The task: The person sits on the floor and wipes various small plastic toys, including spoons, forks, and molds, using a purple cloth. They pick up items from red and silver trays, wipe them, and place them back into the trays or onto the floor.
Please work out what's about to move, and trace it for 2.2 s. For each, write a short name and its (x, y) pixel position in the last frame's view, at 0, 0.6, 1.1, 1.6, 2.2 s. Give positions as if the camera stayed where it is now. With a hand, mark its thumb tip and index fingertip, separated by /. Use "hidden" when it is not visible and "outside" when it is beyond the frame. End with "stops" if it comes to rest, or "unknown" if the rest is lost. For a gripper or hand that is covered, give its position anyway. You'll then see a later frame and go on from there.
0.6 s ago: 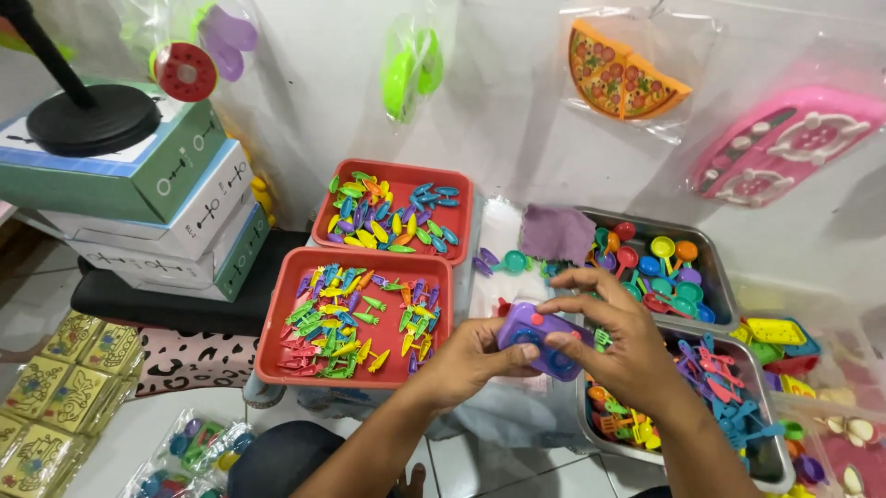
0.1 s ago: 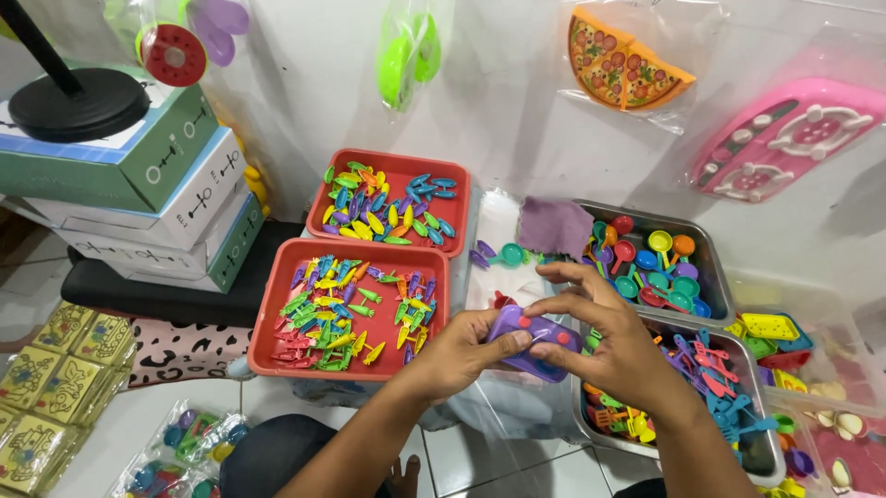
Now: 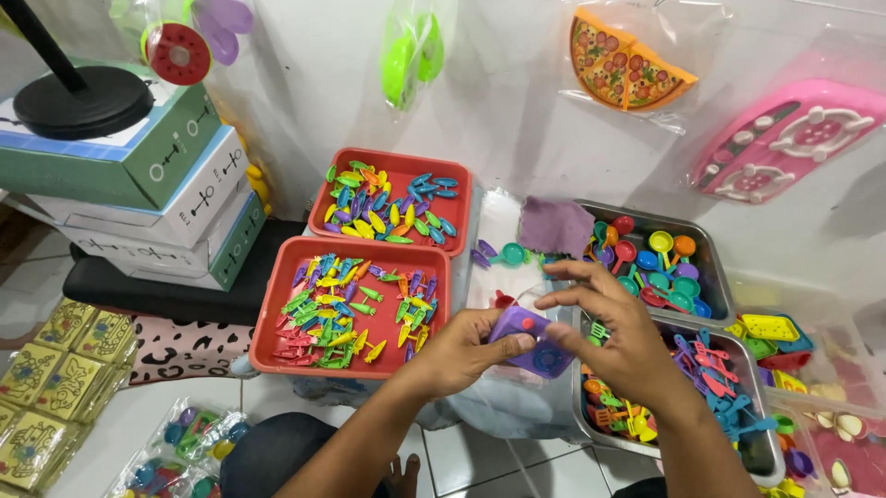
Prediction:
purple toy stove: (533, 342) (558, 342) (569, 333) (565, 331) (556, 311)
clear plastic bag: (515, 401) (514, 398) (515, 394) (501, 390) (507, 392)
left hand: (526, 342)/(532, 345) (534, 357)/(544, 343) (533, 348)/(545, 333) (527, 359)/(534, 327) (529, 346)/(533, 322)
right hand: (545, 333)/(538, 315) (576, 322)/(577, 331) (585, 313)/(581, 319) (585, 320)/(580, 287) (587, 317)/(600, 298)

